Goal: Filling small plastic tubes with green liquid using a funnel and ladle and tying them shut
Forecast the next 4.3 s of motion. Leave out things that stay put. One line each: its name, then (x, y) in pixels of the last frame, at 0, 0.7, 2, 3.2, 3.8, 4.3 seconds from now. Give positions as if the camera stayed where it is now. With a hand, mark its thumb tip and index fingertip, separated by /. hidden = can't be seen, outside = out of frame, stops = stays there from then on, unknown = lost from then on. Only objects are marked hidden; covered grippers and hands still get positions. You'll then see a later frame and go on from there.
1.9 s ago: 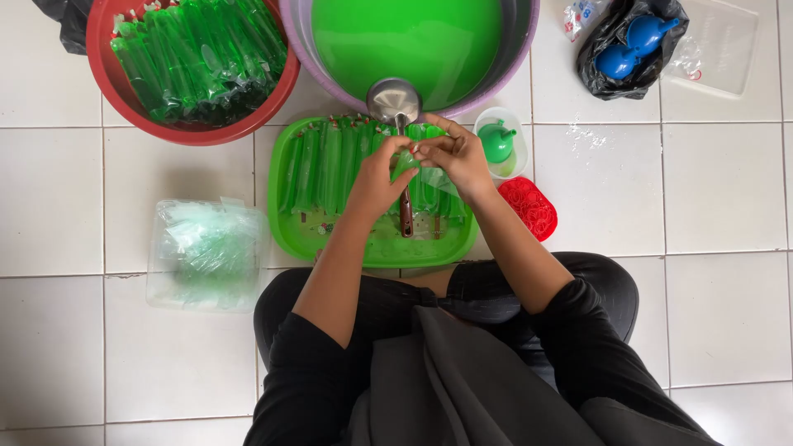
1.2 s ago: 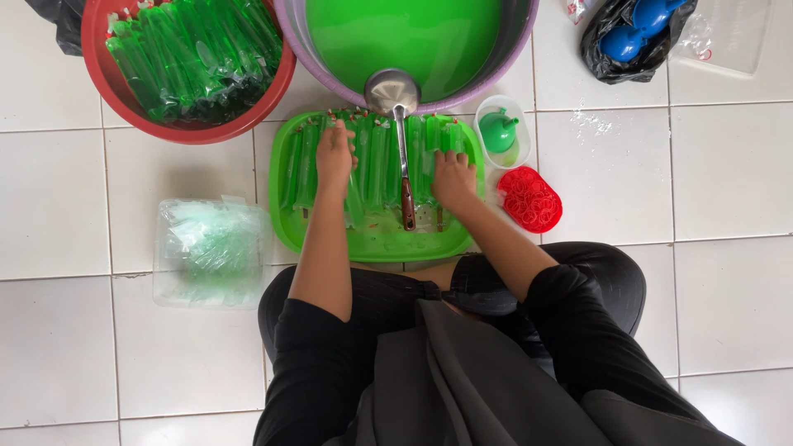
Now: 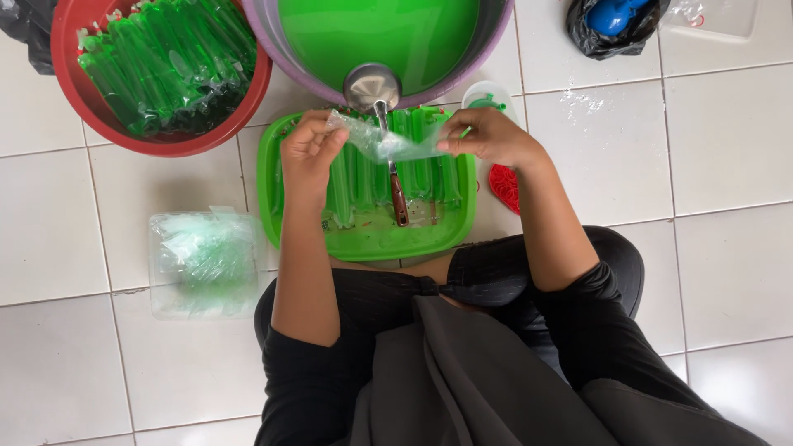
green plastic funnel: (486, 107) (488, 100) (438, 105) (407, 126) (297, 105) (245, 97)
metal ladle with wooden handle: (385, 134) (385, 134) (385, 134) (385, 134) (384, 137) (343, 127)
clear plastic tube bag: (389, 144) (372, 173) (401, 166) (396, 189) (343, 151) (314, 138)
left hand: (346, 131)/(339, 137) (381, 156)/(371, 147) (410, 151)/(414, 151) (408, 159)/(404, 144) (325, 136)/(312, 136) (287, 128)/(276, 129)
right hand: (436, 150)/(442, 137) (510, 101)/(511, 93) (427, 137)/(461, 101) (415, 159)/(436, 137) (399, 215)/(417, 195) (425, 178)/(417, 145)

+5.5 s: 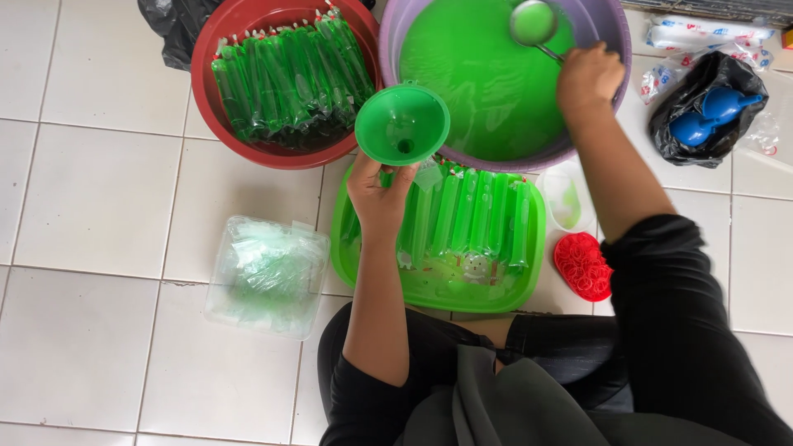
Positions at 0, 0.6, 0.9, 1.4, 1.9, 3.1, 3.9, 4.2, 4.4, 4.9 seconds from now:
green plastic funnel: (401, 126) (410, 125) (415, 129) (419, 137) (429, 140) (452, 152) (440, 151) (428, 151) (428, 153) (442, 151)
metal ladle with wooden handle: (553, 55) (539, 153) (473, 105) (500, 53) (578, 117) (497, 60) (576, 126) (496, 139) (475, 103) (543, 55)
clear plastic tube bag: (428, 175) (439, 175) (438, 177) (438, 184) (444, 189) (460, 198) (468, 190) (459, 195) (461, 190) (469, 192)
left hand: (414, 159)/(406, 158) (421, 157)/(415, 152) (425, 158)/(420, 153) (424, 168)/(416, 161) (436, 167)/(431, 164) (449, 175)/(449, 167) (444, 179)/(438, 173) (431, 180)/(425, 170) (431, 182)/(425, 174) (445, 180)/(431, 188)
right hand: (584, 69)/(584, 61) (552, 157)/(551, 142) (509, 135)/(503, 121) (529, 88)/(523, 69) (593, 128)/(597, 128) (502, 98)/(501, 81) (568, 173)/(559, 143) (506, 186)/(485, 160) (485, 157)/(467, 123) (548, 113)/(537, 73)

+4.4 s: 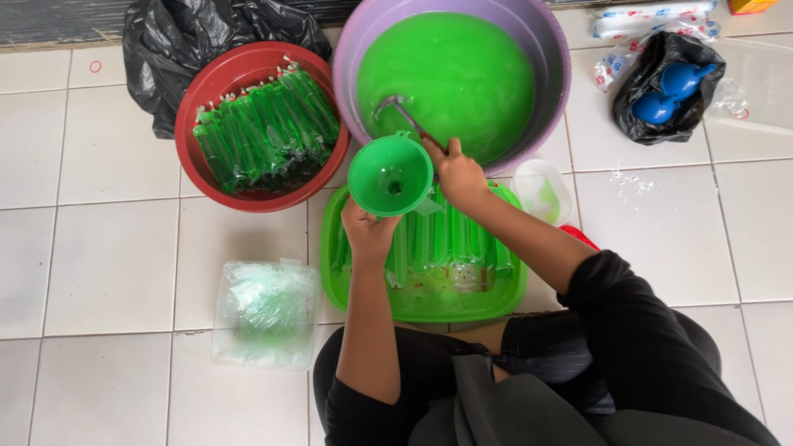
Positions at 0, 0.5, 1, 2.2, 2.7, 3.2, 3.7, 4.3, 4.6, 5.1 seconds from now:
green plastic funnel: (390, 176) (394, 173) (385, 173) (505, 203) (455, 172) (439, 172) (440, 173) (428, 164) (418, 163) (413, 162)
metal ladle with wooden handle: (414, 125) (481, 70) (493, 145) (534, 115) (520, 135) (516, 140) (541, 135) (540, 157) (541, 183) (578, 99)
clear plastic tube bag: (428, 206) (426, 207) (420, 205) (501, 266) (473, 218) (469, 216) (467, 218) (444, 202) (444, 202) (436, 202)
left hand: (398, 202)/(391, 196) (403, 199)/(390, 209) (399, 200)/(389, 190) (507, 236)/(503, 242) (450, 196)/(447, 192) (438, 196)/(434, 191) (442, 200)/(437, 194) (431, 182)/(429, 187) (424, 183)/(424, 191) (423, 184)/(416, 200)
right hand: (450, 171)/(427, 142) (508, 118)/(489, 85) (517, 190)/(501, 163) (562, 116)/(554, 110) (564, 143)/(559, 136) (575, 137)/(570, 135) (638, 135)/(632, 126) (658, 239)/(644, 216) (649, 298)/(638, 280) (701, 163)/(691, 151)

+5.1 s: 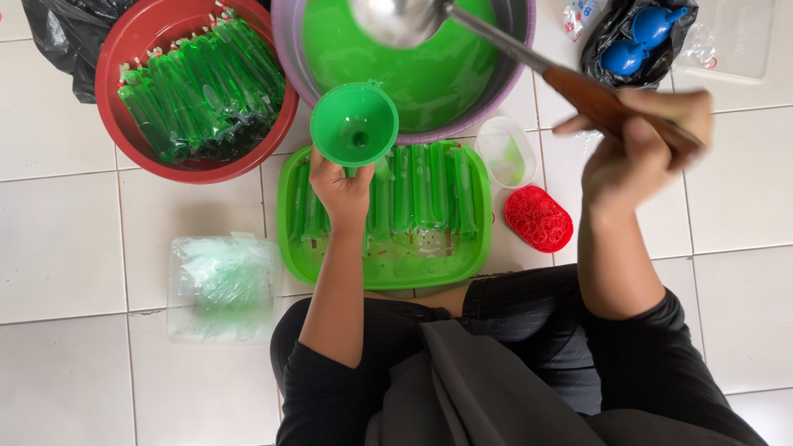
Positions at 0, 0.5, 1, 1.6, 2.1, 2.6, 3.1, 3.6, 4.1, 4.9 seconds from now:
green plastic funnel: (354, 125) (347, 129) (363, 119) (377, 128) (366, 126) (362, 128) (361, 125) (351, 117) (319, 113) (441, 166)
metal ladle with wooden handle: (514, 50) (459, 106) (490, 84) (508, 104) (505, 106) (503, 112) (507, 99) (509, 74) (434, 151) (422, 166)
clear plastic tube bag: (382, 168) (381, 170) (387, 172) (397, 170) (393, 167) (392, 167) (389, 166) (386, 164) (374, 159) (422, 217)
left hand: (367, 149)/(361, 167) (365, 155)/(356, 150) (369, 151)/(367, 151) (381, 154)/(377, 163) (375, 152)/(368, 168) (371, 152)/(363, 168) (371, 150)/(370, 155) (368, 146)/(365, 139) (347, 145)/(340, 124) (432, 190)/(433, 179)
right hand: (636, 120)/(629, 107) (487, 119)/(482, 111) (565, 78)/(567, 82) (646, 137)/(631, 129) (647, 155)/(635, 148) (646, 178)/(636, 166) (665, 154)/(648, 154) (664, 96)/(640, 99) (460, 216)/(445, 205) (431, 201)/(455, 187)

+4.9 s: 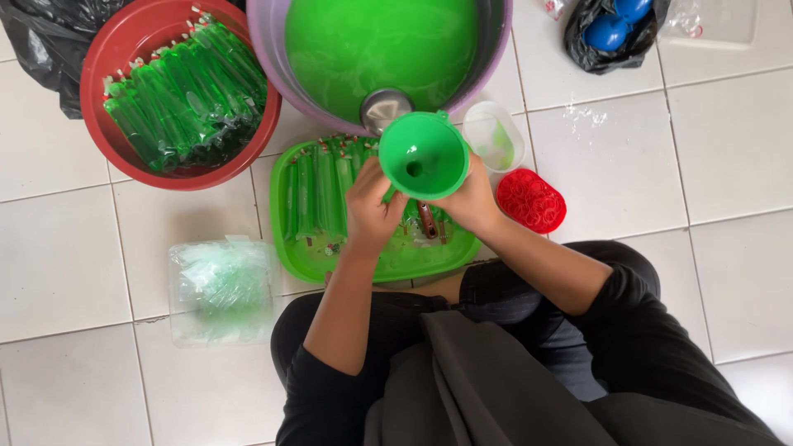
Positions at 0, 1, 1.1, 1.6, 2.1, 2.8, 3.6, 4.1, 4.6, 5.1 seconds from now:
green plastic funnel: (424, 156) (495, 143) stops
clear plastic tube bag: (406, 208) (405, 188) (402, 185) (400, 194) (394, 190) (395, 197) (379, 190) (486, 373) (503, 333) (483, 241)
red rubber band: hidden hidden hidden hidden (464, 177) (410, 179) (421, 176) (442, 188) (468, 202) (500, 220)
left hand: (413, 181)/(414, 169) (397, 170)/(392, 169) (395, 167)/(388, 169) (406, 182)/(400, 169) (402, 175)/(406, 172) (406, 181)/(409, 179) (380, 159)/(374, 160) (546, 300)/(541, 287) (538, 246)/(536, 243) (504, 221)/(506, 222)
right hand: (414, 191)/(437, 176) (508, 169)/(514, 169) (497, 194)/(501, 189) (489, 191)/(487, 192) (465, 170)/(474, 174) (407, 180)/(412, 171) (475, 161)/(476, 167) (524, 231)/(522, 225) (563, 223)/(568, 216) (529, 223)/(536, 215)

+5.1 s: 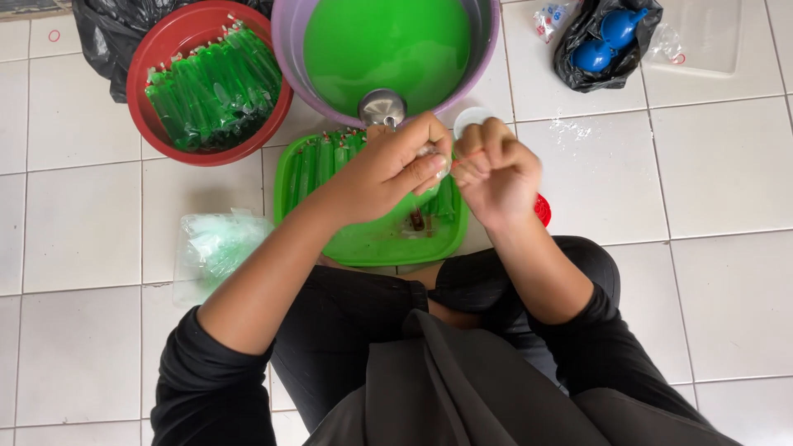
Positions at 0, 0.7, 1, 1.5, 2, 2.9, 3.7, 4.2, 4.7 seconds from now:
clear plastic tube bag: (436, 186) (427, 172) (433, 178) (406, 200) (413, 208) (375, 206) (381, 189) (393, 185) (396, 225)
red rubber band: (451, 167) (445, 154) (451, 156) (429, 179) (417, 185) hidden (371, 144) (398, 159) hidden
left hand: (443, 155)/(447, 159) (417, 162)/(424, 164) (429, 185)/(433, 189) (416, 190)/(416, 194) (392, 184)/(395, 186) (360, 194)/(354, 200) (372, 156)/(373, 128) (403, 167)/(396, 140) (400, 211)/(408, 183)
right hand: (482, 180)/(489, 174) (463, 142)/(457, 143) (449, 143)/(452, 114) (410, 214)/(421, 107) (402, 196)/(428, 104) (385, 196)/(379, 196) (396, 171)/(392, 173) (398, 166)/(403, 151) (384, 197)/(395, 190)

